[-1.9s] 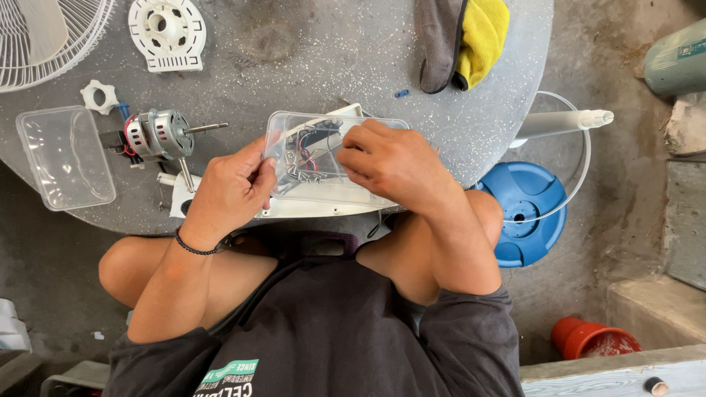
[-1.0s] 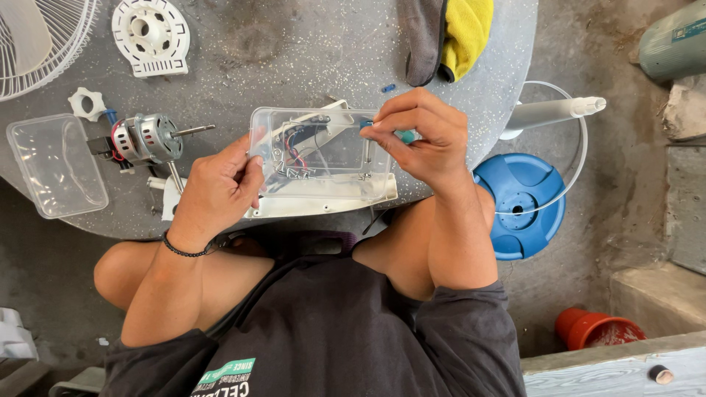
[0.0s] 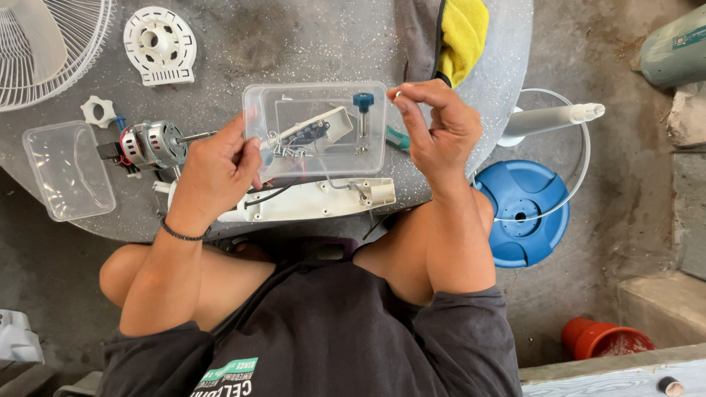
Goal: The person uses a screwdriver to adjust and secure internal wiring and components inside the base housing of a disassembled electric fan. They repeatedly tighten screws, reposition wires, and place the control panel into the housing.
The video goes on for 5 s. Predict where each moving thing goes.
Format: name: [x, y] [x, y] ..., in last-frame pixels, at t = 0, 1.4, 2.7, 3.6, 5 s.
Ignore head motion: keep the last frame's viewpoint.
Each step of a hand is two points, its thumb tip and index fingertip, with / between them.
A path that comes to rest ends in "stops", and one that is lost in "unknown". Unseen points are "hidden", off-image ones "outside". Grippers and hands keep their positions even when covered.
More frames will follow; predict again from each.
clear plastic box of screws: [316, 129] [310, 48] stops
small silver screw: [396, 95] [299, 140] [238, 191] [269, 206] [306, 175]
teal and grey screwdriver: [392, 136] [392, 136] [406, 191] [330, 237] [371, 217]
left hand: [257, 145]/[262, 108] [302, 149]/[309, 142] [229, 195]/[237, 188] [261, 209]/[269, 204] [271, 189]/[276, 175]
right hand: [399, 98]/[404, 86] [309, 149]/[301, 125] [422, 209]/[428, 187] [357, 247]/[357, 225] [393, 233]/[393, 213]

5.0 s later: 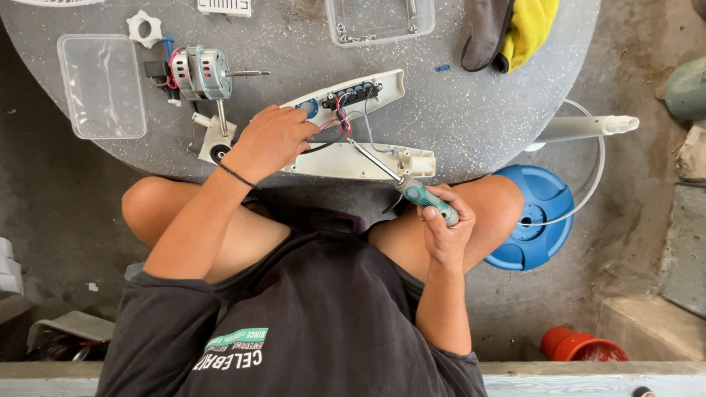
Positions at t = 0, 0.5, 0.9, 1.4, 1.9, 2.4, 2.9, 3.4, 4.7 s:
small silver screw: [349, 139] [347, 135] [334, 135] [305, 134] [298, 124] [299, 123] [298, 113] [298, 120] [310, 127]
teal and grey screwdriver: [410, 189] [409, 186] [398, 182] [355, 173] [343, 165] [341, 164] [345, 158] [345, 168] [349, 180]
left hand: [307, 149]/[316, 135] [308, 142]/[307, 139] [296, 115]/[297, 110] [294, 115]/[292, 103] [294, 113]/[292, 105] [295, 113]/[292, 104] [287, 112]/[286, 97] [285, 121]/[285, 104] [307, 134]/[307, 124]
right hand: [425, 209]/[427, 191] [423, 204]/[426, 188] [410, 199]/[415, 183] [365, 191]/[373, 175] [352, 184]/[361, 166] [348, 182]/[359, 166] [354, 175]/[364, 161] [354, 189]/[365, 172] [357, 201]/[369, 190]

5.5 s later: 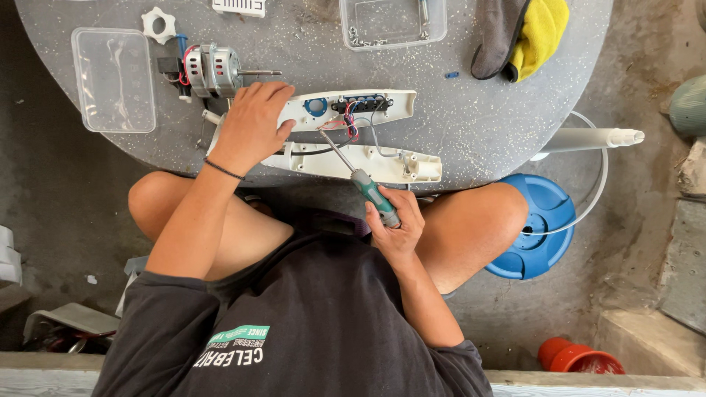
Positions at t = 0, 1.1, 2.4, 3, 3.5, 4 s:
white housing half with switch panel and wires: [339, 109] [344, 111] [346, 98] stops
left hand: [291, 125]/[291, 90] [292, 122]/[295, 111] [301, 124]/[300, 114] [314, 128]/[301, 119] [316, 124]/[301, 114] [310, 130]/[301, 115]
right hand: [369, 202]/[383, 187] [365, 204]/[378, 189] [366, 199]/[386, 196] [363, 196]/[376, 185] [356, 196]/[370, 180] [360, 187]/[374, 178]

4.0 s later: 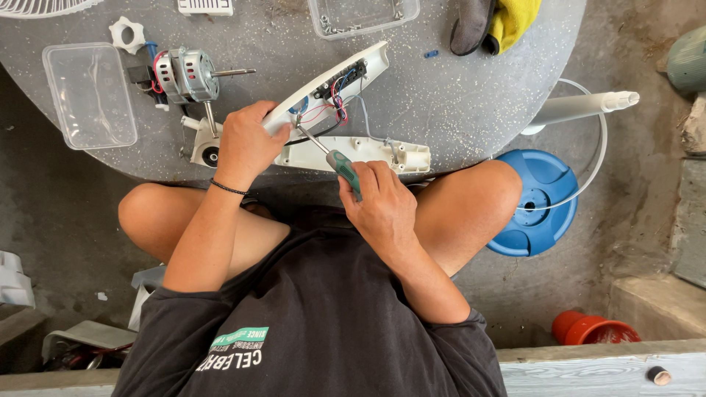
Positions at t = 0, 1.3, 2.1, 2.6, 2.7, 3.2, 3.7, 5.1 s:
teal and grey screwdriver: [336, 162] [337, 162] [338, 160] [337, 158] [338, 158] [338, 159] [335, 158] [329, 150]
right hand: [343, 176]/[355, 165] [342, 180]/[355, 166] [344, 175]/[357, 165] [342, 175]/[355, 161] [341, 174]/[355, 162] [343, 175]/[354, 162] [343, 174]/[346, 163] [345, 179]/[345, 155]

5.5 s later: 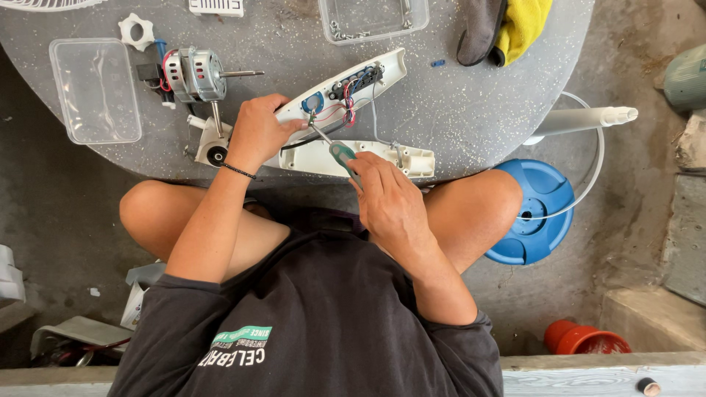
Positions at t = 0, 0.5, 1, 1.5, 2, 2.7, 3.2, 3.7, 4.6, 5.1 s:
small silver screw: [311, 124] [311, 123] [311, 94] stops
teal and grey screwdriver: [340, 151] [340, 150] [405, 135] [472, 123] [457, 97] [453, 103] [466, 91] stops
white housing half with switch panel and wires: [336, 92] [336, 92] [333, 91] [334, 75] stops
white housing half with cables: [349, 157] [349, 157] [349, 157] [349, 157] [349, 157] [349, 157] [349, 157] [349, 157] [349, 157] [353, 127]
left hand: [306, 125]/[291, 108] [305, 124]/[291, 109] [286, 108]/[278, 90] [264, 124]/[254, 114] [253, 145]/[242, 130] [256, 190]/[244, 175] [300, 152]/[298, 132] [351, 142]/[347, 123] [363, 156]/[360, 122] [394, 154]/[399, 113]
right hand: [355, 183]/[354, 160] [356, 180]/[355, 158] [419, 156]/[445, 146] [463, 157]/[480, 158] [448, 130]/[454, 118] [434, 124]/[425, 125] unknown

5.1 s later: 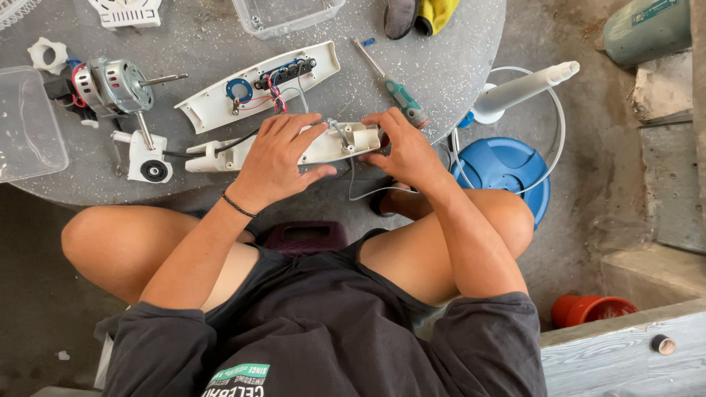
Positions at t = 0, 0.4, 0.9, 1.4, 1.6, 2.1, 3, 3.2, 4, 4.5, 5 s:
white housing half with cables: [287, 148] [283, 153] [281, 144] [273, 147] [275, 146] [269, 142] [268, 136] stops
left hand: [329, 167]/[323, 125] [314, 149]/[314, 142] [316, 143]/[322, 134] [317, 152]/[320, 146] [322, 153]/[319, 148] [318, 142]/[309, 126] [309, 156]/[318, 130] [305, 153]/[319, 129] [308, 150]/[315, 130] stops
right hand: [365, 160]/[365, 122] [364, 154]/[370, 129] [357, 145]/[371, 112] [355, 152]/[353, 117] [356, 150]/[354, 116] [348, 148]/[342, 112] [354, 139]/[347, 95] [369, 128]/[362, 97] [396, 76]/[392, 64] [379, 51]/[375, 43] [374, 49]/[376, 42]

